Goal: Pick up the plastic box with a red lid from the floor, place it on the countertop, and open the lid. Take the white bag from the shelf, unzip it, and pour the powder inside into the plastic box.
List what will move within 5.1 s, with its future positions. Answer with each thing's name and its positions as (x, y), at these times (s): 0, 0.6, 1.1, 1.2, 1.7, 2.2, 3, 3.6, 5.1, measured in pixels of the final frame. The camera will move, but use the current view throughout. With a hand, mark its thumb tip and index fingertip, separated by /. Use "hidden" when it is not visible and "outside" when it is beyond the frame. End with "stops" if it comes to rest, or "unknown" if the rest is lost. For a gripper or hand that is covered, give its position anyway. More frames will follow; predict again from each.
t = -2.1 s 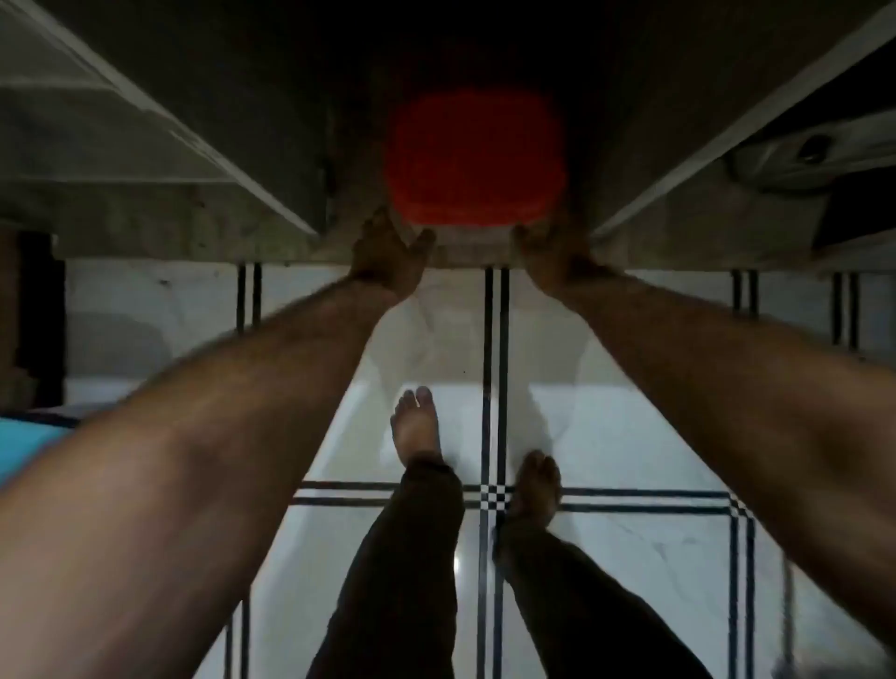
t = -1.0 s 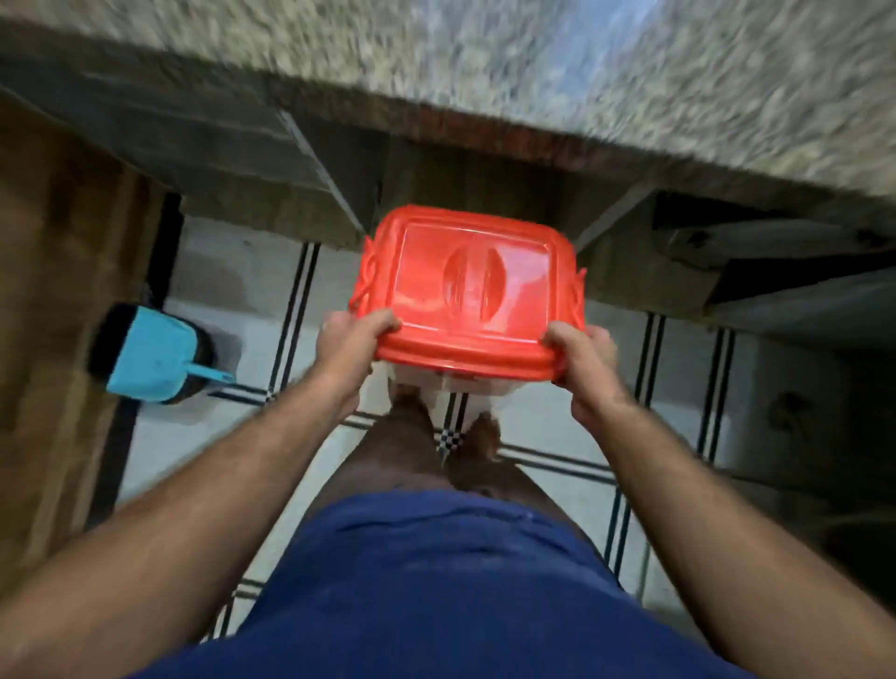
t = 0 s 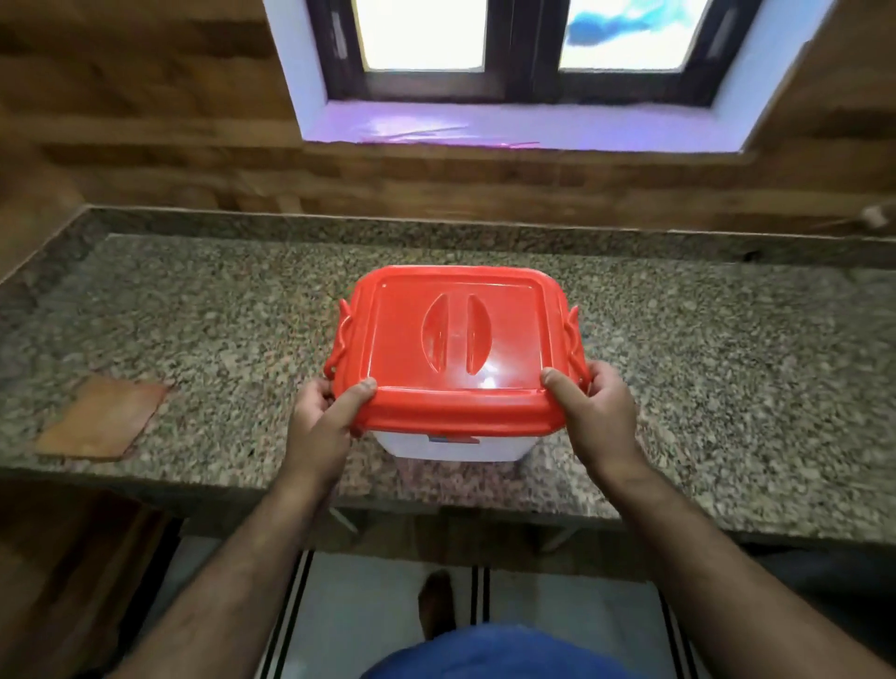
translucent plastic box: (455, 440) (447, 374) (450, 384) (451, 389) (442, 370) (451, 313) stops
red plastic lid: (456, 344) (454, 285) (454, 291) (455, 294) (445, 278) (460, 203) (620, 263) (625, 328) hidden
left hand: (369, 380)/(356, 385) (355, 269)/(354, 296) (336, 299)/(354, 326) (347, 310)/(364, 338) (320, 269)/(353, 285) (312, 270)/(335, 271) (521, 346)/(456, 349) (527, 339)/(466, 352) unknown
right hand: (546, 371)/(558, 374) (550, 269)/(550, 312) (557, 314)/(539, 333) (547, 322)/(533, 336) (518, 277)/(545, 275) (554, 205)/(549, 201) (624, 317)/(626, 295) (592, 404)/(600, 393) outside

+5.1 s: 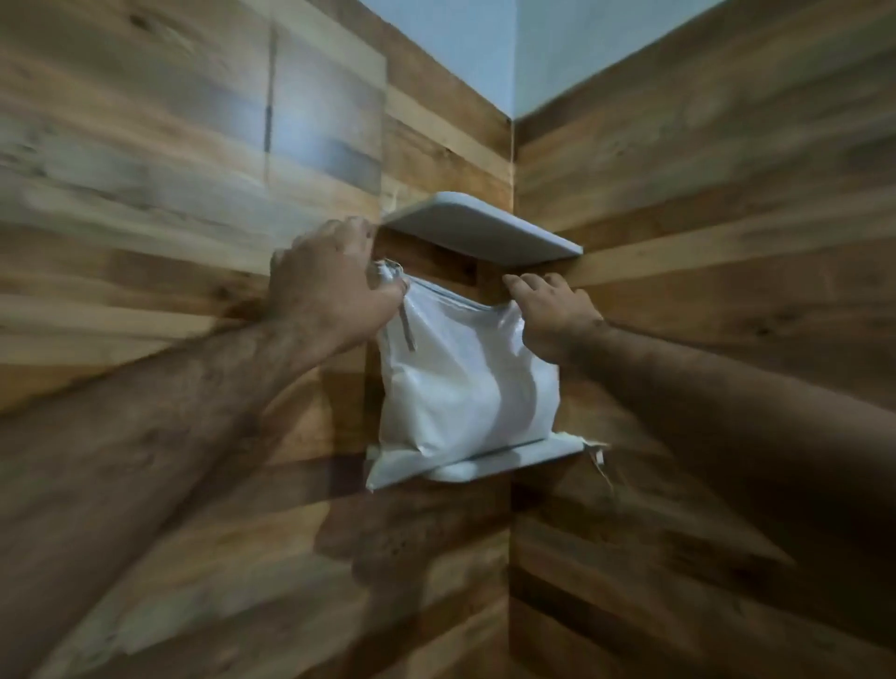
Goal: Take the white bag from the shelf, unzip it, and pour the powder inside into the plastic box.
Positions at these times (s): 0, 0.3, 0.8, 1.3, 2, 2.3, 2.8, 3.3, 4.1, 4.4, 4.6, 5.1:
white zippered bag: (465, 378) (466, 384) (486, 378) outside hidden hidden hidden hidden hidden hidden hidden hidden
left hand: (408, 275)/(375, 244) (418, 282)/(382, 294) (437, 242)/(407, 270) outside unknown
right hand: (528, 323)/(509, 279) (518, 305)/(502, 308) (546, 283)/(525, 281) (836, 612)/(763, 595) unknown

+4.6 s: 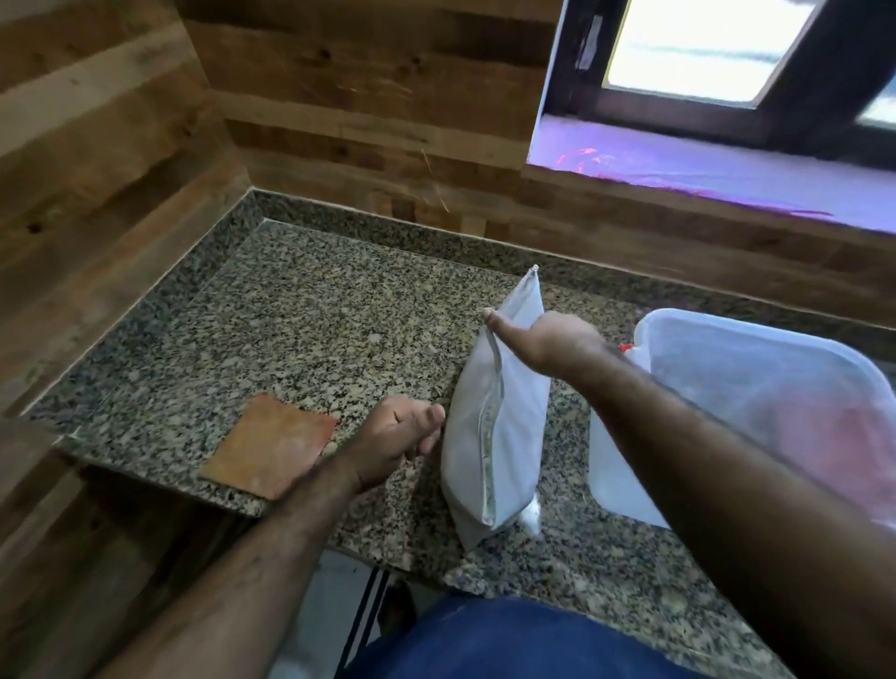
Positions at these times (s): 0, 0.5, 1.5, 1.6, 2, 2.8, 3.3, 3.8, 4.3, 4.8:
white zippered bag: (497, 413) (493, 414) (498, 416) (499, 413) (501, 393) (610, 194) (690, 194) (771, 239) (773, 281) (780, 302)
left hand: (446, 399)/(429, 448) (483, 352)/(459, 362) (464, 365)/(473, 379) (459, 361)/(467, 377) (453, 324)/(453, 349) (456, 89)/(486, 122) outside/(569, 40) outside/(691, 47) outside/(785, 90) outside/(844, 127)
right hand: (484, 308)/(542, 357) (492, 367)/(527, 378) (495, 340)/(515, 355) (492, 342)/(515, 356) (499, 301)/(532, 330) outside/(735, 58) (861, 63)/(863, 167) outside outside/(811, 306) (869, 307)/(816, 318)

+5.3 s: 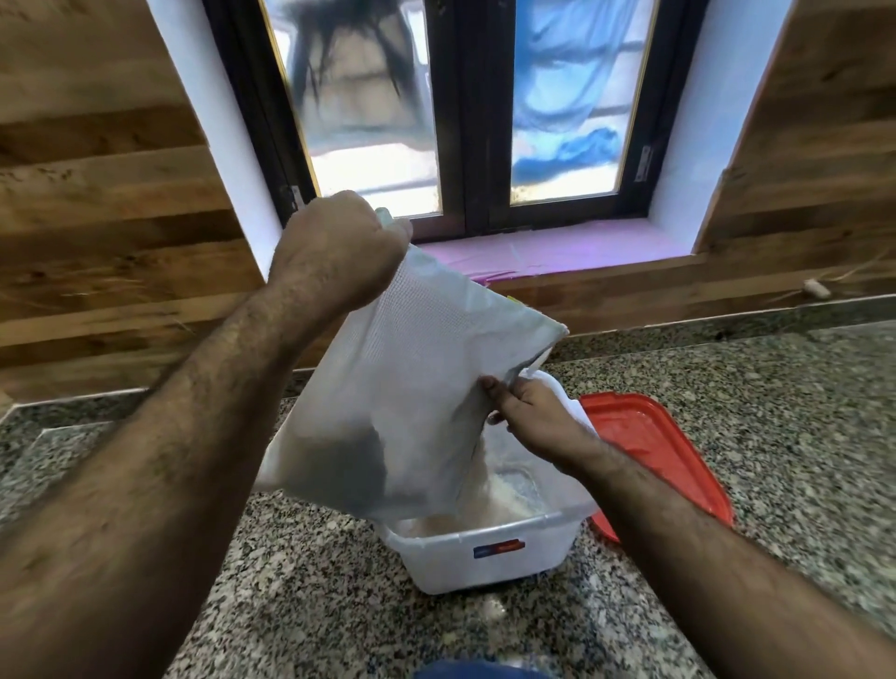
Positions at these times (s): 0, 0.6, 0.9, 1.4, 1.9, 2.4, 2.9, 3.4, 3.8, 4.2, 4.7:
white zippered bag: (399, 392) (411, 403) (424, 402) (438, 407) (442, 417) (445, 420) (455, 415) (441, 426) (425, 436) (455, 425) (457, 426)
left hand: (399, 212)/(373, 260) (450, 240)/(427, 258) (468, 259)/(447, 279) (430, 333)/(373, 349) (300, 377)/(289, 444) (325, 341)/(309, 400) (340, 288)/(323, 338) (345, 299)/(312, 354) (350, 301)/(316, 356) (351, 278)/(323, 330) (431, 368)/(360, 349)
right hand: (488, 374)/(482, 403) (496, 366)/(533, 374) (476, 387)/(488, 346) (516, 405)/(520, 395) (526, 414)/(533, 406) (520, 394)/(540, 334) (567, 340)/(574, 356) (450, 378)/(457, 347) (432, 419)/(436, 381) (446, 370)/(482, 359) (449, 366)/(490, 347)

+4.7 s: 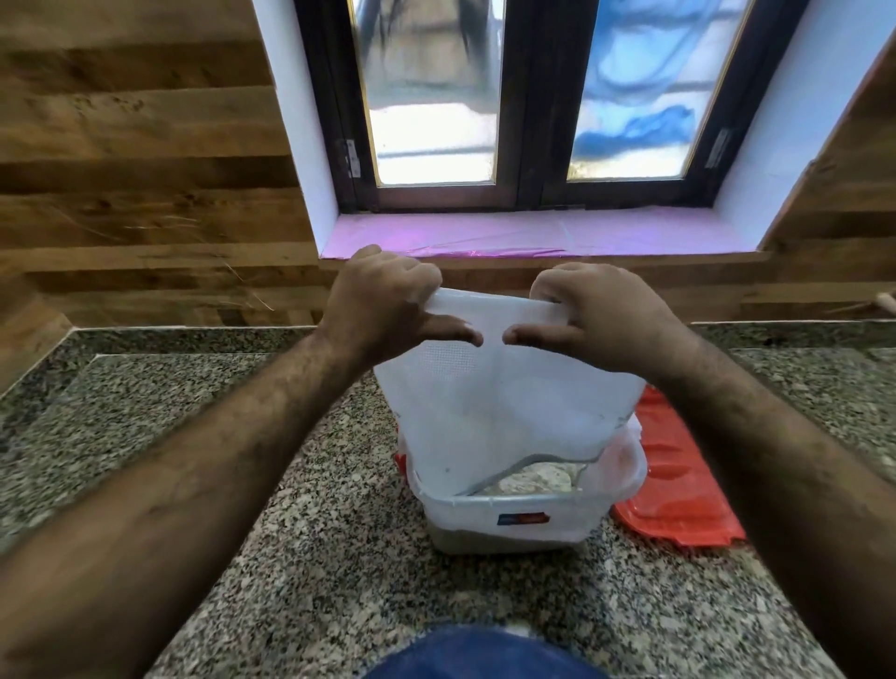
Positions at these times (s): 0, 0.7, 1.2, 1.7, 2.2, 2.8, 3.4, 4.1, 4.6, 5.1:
white zippered bag: (504, 392) (511, 406) (509, 409) (492, 396) (501, 388) (490, 378) (504, 359) (471, 368) (454, 347) (431, 363)
left hand: (483, 331)/(415, 304) (530, 330)/(463, 231) (512, 343)/(451, 334) (512, 333)/(456, 327) (494, 302)/(447, 303) (498, 308)/(446, 307) (466, 268)/(404, 293) (512, 288)/(454, 270) (426, 229)/(397, 278) (506, 253)/(442, 278)
right hand: (505, 330)/(544, 318) (537, 327)/(570, 337) (522, 323)/(556, 335) (528, 365)/(570, 282) (552, 341)/(570, 288) (538, 345)/(563, 303) (644, 304)/(585, 334) (648, 272)/(599, 321) (611, 277)/(582, 322) (610, 287)/(568, 311)

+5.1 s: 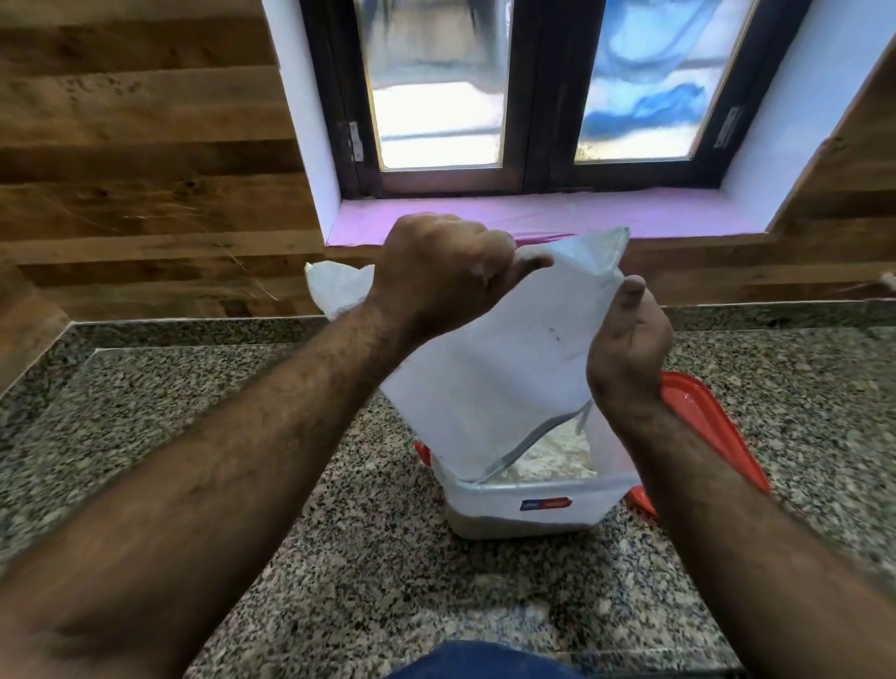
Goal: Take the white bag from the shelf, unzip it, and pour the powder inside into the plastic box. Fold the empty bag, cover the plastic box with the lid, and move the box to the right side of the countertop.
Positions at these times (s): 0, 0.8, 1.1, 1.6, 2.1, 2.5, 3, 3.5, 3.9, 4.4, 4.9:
red plastic lid: (700, 434) (700, 434) (700, 434) (700, 434) (700, 434) (700, 434) (700, 434) (700, 434) (700, 434) (659, 441) (642, 345)
white zippered bag: (483, 357) (450, 261) (357, 257) (276, 439) (296, 507) (302, 504) (301, 501) (293, 501) stops
left hand: (538, 241)/(473, 267) (302, 178)/(322, 248) (191, 215)/(239, 234) (177, 383)/(192, 407) (257, 459)/(251, 418) (286, 513)/(296, 427) (257, 535)/(295, 425) (295, 404)/(302, 392) (519, 383)/(517, 363) (613, 438)/(566, 453) (613, 435)/(569, 439)
right hand: (641, 274)/(595, 298) (546, 260)/(564, 236) (455, 280)/(458, 269) (322, 367)/(320, 380) (323, 470)/(359, 431) (248, 564)/(299, 462) (256, 585)/(302, 459) (318, 489)/(345, 437) (560, 341)/(565, 304) (668, 516)/(656, 492) (703, 372)/(705, 365)

